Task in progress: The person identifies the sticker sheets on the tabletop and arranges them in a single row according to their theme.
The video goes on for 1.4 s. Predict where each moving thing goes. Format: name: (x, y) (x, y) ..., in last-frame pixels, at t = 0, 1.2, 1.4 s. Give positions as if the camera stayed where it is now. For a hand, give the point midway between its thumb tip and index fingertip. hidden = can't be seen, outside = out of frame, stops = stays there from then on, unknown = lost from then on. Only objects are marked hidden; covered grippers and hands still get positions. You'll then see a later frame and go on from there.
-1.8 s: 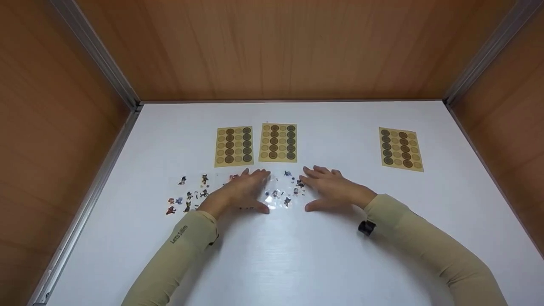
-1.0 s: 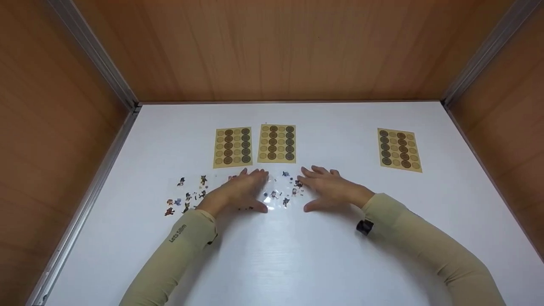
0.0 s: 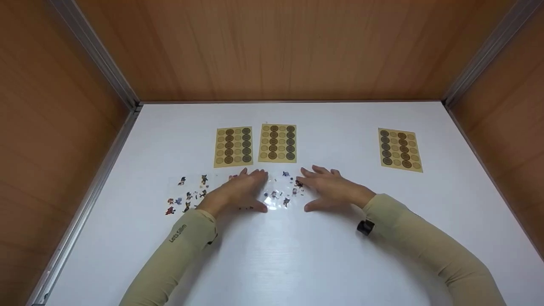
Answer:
left hand: (264, 192) (261, 146) (262, 145)

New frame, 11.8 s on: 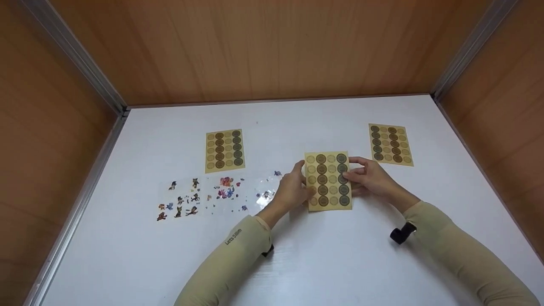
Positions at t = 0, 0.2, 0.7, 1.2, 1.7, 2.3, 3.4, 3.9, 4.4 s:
left hand: (305, 175) (305, 177) (303, 178) (301, 178) (301, 176) (315, 195) (314, 196) (313, 196) (294, 181)
right hand: (339, 168) (338, 170) (336, 172) (334, 175) (331, 190) unknown

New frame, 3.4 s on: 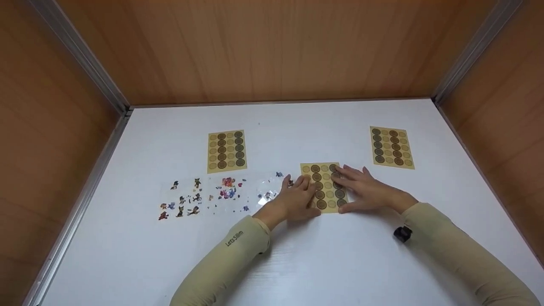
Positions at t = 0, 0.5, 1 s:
left hand: (315, 197) (315, 197) (295, 182)
right hand: (332, 193) (332, 193) (320, 175)

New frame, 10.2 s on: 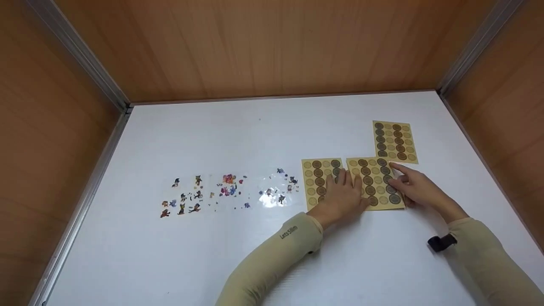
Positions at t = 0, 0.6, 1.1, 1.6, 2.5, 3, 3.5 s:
left hand: (361, 187) (361, 188) (359, 190) (359, 188) (358, 188) (360, 186) (370, 170)
right hand: (384, 173) (380, 173) (379, 174) (380, 173) (380, 174) (383, 171) (406, 151)

